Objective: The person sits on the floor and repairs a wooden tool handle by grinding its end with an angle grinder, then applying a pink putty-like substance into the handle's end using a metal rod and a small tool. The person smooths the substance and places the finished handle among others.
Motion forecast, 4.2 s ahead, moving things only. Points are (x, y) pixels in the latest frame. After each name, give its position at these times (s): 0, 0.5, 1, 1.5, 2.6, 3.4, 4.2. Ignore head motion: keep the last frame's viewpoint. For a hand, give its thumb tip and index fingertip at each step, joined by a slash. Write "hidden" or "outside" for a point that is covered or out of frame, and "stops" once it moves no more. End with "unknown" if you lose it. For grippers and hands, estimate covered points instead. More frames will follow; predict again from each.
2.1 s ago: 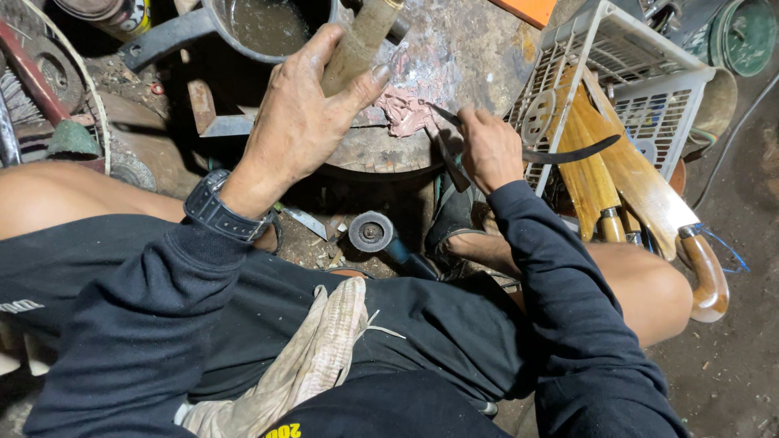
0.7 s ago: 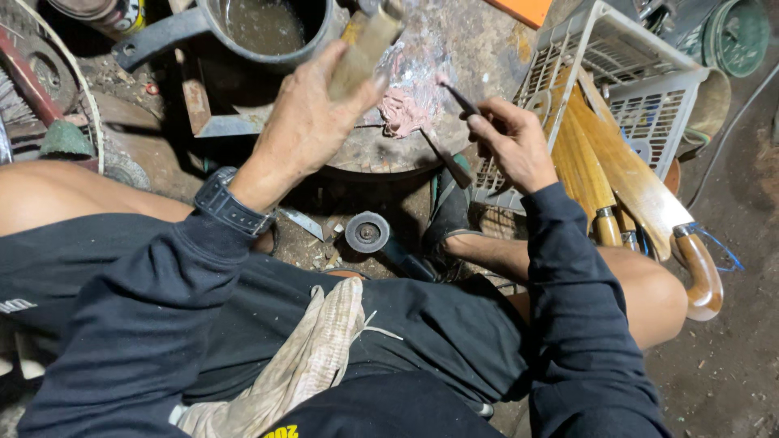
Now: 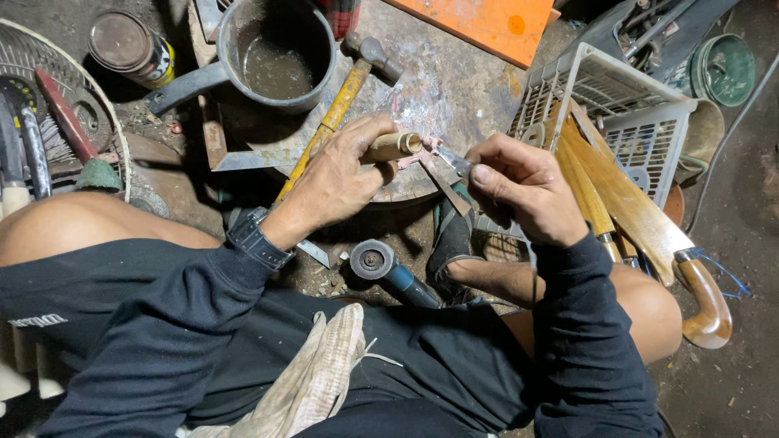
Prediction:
pale wooden tool handle: (359, 153) (353, 156) (307, 142) (281, 144) (316, 142) (332, 149) (327, 156)
curved steel sickle blade: (505, 195) (478, 203) (500, 184) (498, 192) (439, 202) (486, 185) (480, 178)
left hand: (396, 168)/(398, 149) (380, 173)/(391, 151) (360, 166)/(373, 143) (346, 144)/(353, 137) (344, 151)/(350, 109) (354, 157)/(367, 114) (356, 174)/(374, 128)
right hand: (478, 171)/(470, 173) (458, 177)/(449, 180) (470, 181)/(472, 172) (470, 187)/(459, 175) (428, 193)/(432, 186) (475, 162)/(472, 161) (468, 174)/(460, 158)

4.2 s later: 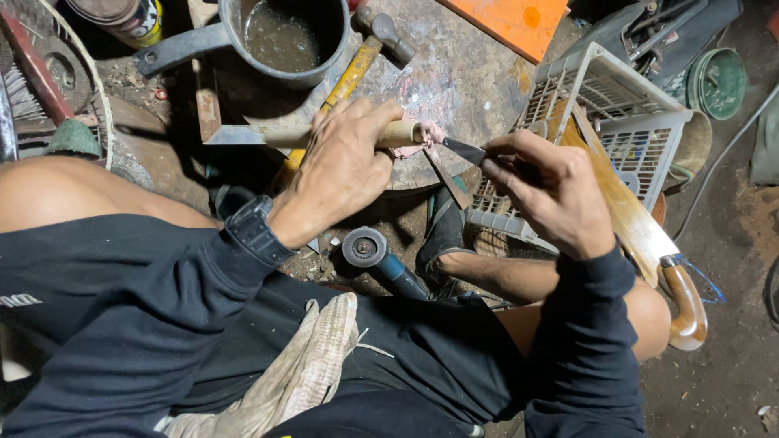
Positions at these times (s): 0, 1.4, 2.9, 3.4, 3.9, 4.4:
pale wooden tool handle: (343, 135) (361, 138) (333, 130) (370, 130) (392, 138) (389, 140)
curved steel sickle blade: (523, 176) (515, 155) (508, 143) stops
left hand: (373, 158)/(397, 110) (378, 152)/(392, 109) (352, 141)/(353, 89) (401, 145)/(410, 101) (407, 157)/(419, 118) (401, 161)/(418, 127)
right hand: (495, 169)/(487, 151) (473, 149)/(467, 126) (342, 38)/(312, 23) (403, 192)/(429, 112) (409, 196)/(440, 114) (480, 190)/(550, 93)

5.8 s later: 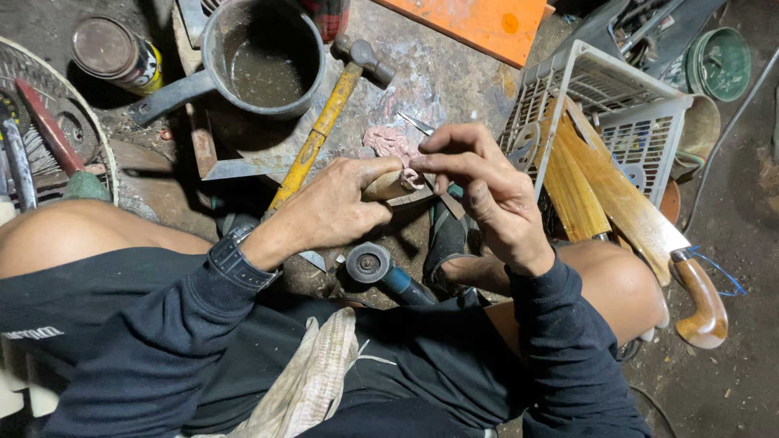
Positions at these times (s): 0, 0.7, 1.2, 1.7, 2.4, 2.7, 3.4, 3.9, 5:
pale wooden tool handle: (372, 187) (331, 186) (330, 182) (358, 184) (358, 175) (352, 179) (340, 185) (351, 181) (352, 181)
left hand: (386, 210)/(405, 185) (371, 196)/(388, 167) (367, 193)/(382, 166) (378, 199)/(399, 165) (379, 195)/(396, 169) (370, 196)/(393, 166) (371, 192)/(391, 158) (371, 192)/(384, 168) (370, 189)/(387, 159)
right hand: (472, 191)/(423, 169) (404, 217)/(410, 154) (422, 216)/(414, 167) (413, 209)/(410, 160) (409, 212)/(395, 171) (422, 215)/(409, 167) (420, 217)/(409, 163) (418, 204)/(416, 162) (406, 215)/(405, 160)

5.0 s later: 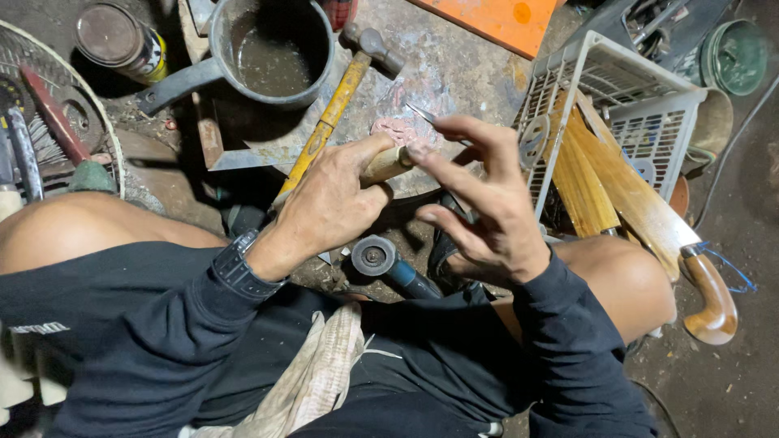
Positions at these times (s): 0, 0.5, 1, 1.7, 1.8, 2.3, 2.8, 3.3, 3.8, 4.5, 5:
pale wooden tool handle: (359, 176) (347, 146) (343, 144) (339, 140) (341, 138) (344, 150) (337, 171) (332, 186) (344, 185) (334, 188) (366, 204)
curved steel sickle blade: (433, 120) (496, 154) (529, 121) (502, 88) (506, 93) (582, 41) (589, 62) (611, 93) (634, 87) (607, 96) (601, 104)
left hand: (378, 185)/(396, 155) (366, 160)/(367, 120) (363, 161)/(367, 110) (367, 155)/(361, 106) (368, 154)/(363, 111) (377, 160)/(372, 127) (387, 169)/(382, 141) (389, 188)/(406, 147) (385, 189)/(397, 180) (387, 193)/(396, 160) (415, 223)/(415, 206)
right hand: (415, 212)/(415, 156) (512, 146)/(515, 156) (536, 117)/(542, 114) (474, 92)/(465, 94) (470, 103)/(461, 105) (577, 43)/(556, 45) (578, 64)/(552, 67) (538, 118)/(526, 111) (625, 87)/(599, 90) (574, 104)/(561, 98) (529, 136)/(516, 138)

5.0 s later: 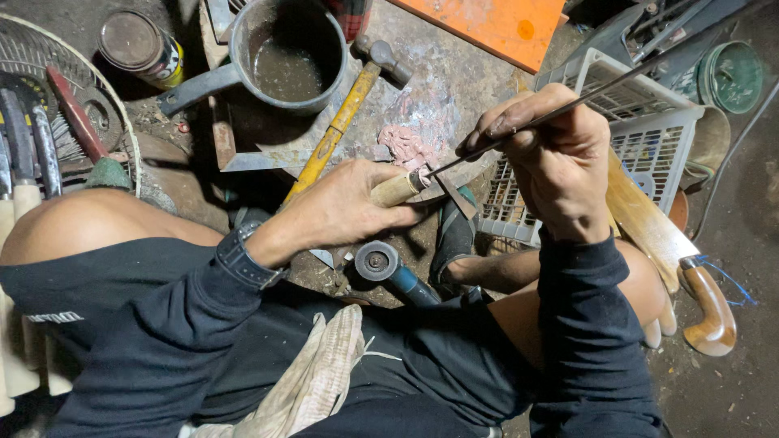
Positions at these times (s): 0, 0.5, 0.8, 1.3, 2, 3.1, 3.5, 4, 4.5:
pale wooden tool handle: (365, 201) (372, 198) (361, 159) (295, 178) (311, 220) (322, 220) (325, 217) (327, 214) (330, 213)
curved steel sickle blade: (582, 100) (613, 85) (572, 99) (407, 152) (332, 221) (336, 229) (339, 229) stops
small flat metal spatula: (453, 192) (453, 192) (453, 192) (442, 183) (430, 173) (409, 195) (415, 177) (416, 179) (423, 177)
left hand: (413, 219)/(412, 205) (411, 212)/(407, 180) (405, 174)/(389, 164) (345, 188)/(377, 142) (342, 212)/(337, 215) (348, 210)/(343, 215) (351, 207)/(348, 212) stops
right hand: (518, 132)/(506, 134) (656, 61)/(625, 69) (591, 81)/(570, 72) (426, 162)/(404, 141) (431, 183)/(444, 163) (418, 200)/(412, 197) (433, 199)/(415, 170) (432, 198)/(416, 171) (435, 196)/(426, 173)

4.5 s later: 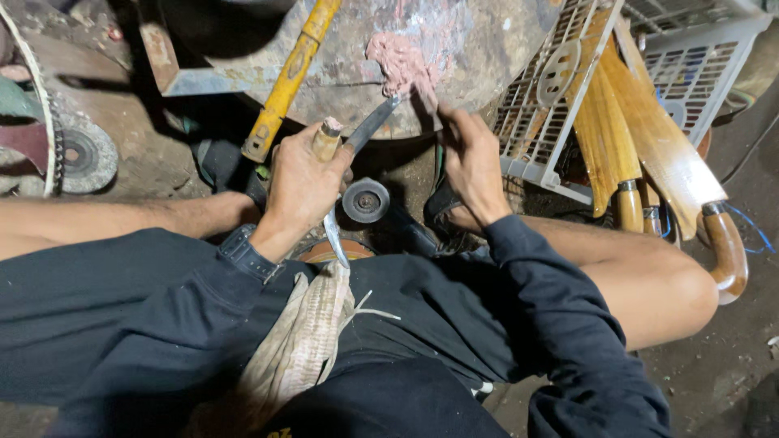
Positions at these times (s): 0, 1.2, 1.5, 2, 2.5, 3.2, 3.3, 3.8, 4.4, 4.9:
pale wooden tool handle: (319, 156) (274, 169) (263, 168) (259, 161) (257, 158) (288, 187) (329, 157) (307, 185) (300, 185) (297, 181)
curved steel sickle blade: (335, 173) (338, 173) (333, 180) (329, 176) (330, 175) (338, 166) (335, 170) (337, 166) (327, 158) (318, 151)
small flat metal spatula: (433, 112) (427, 118) (440, 112) (427, 120) (426, 117) (453, 108) (449, 106) (425, 115) (409, 122) (412, 123)
left hand: (348, 147)/(344, 150) (343, 176)/(363, 164) (353, 183)/(354, 170) (356, 180)/(355, 173) (354, 179)/(354, 171) (345, 171)/(356, 156) (347, 143)/(350, 127) (356, 161)/(338, 156) (346, 138)/(341, 129) (337, 130)/(332, 121)
right hand: (447, 138)/(440, 108) (449, 149)/(434, 118) (457, 136)/(444, 109) (453, 145)/(434, 118) (451, 139)/(428, 114) (461, 125)/(462, 94) (456, 125)/(456, 97) (431, 137)/(429, 116) (415, 148)/(416, 121) (420, 150)/(419, 125)

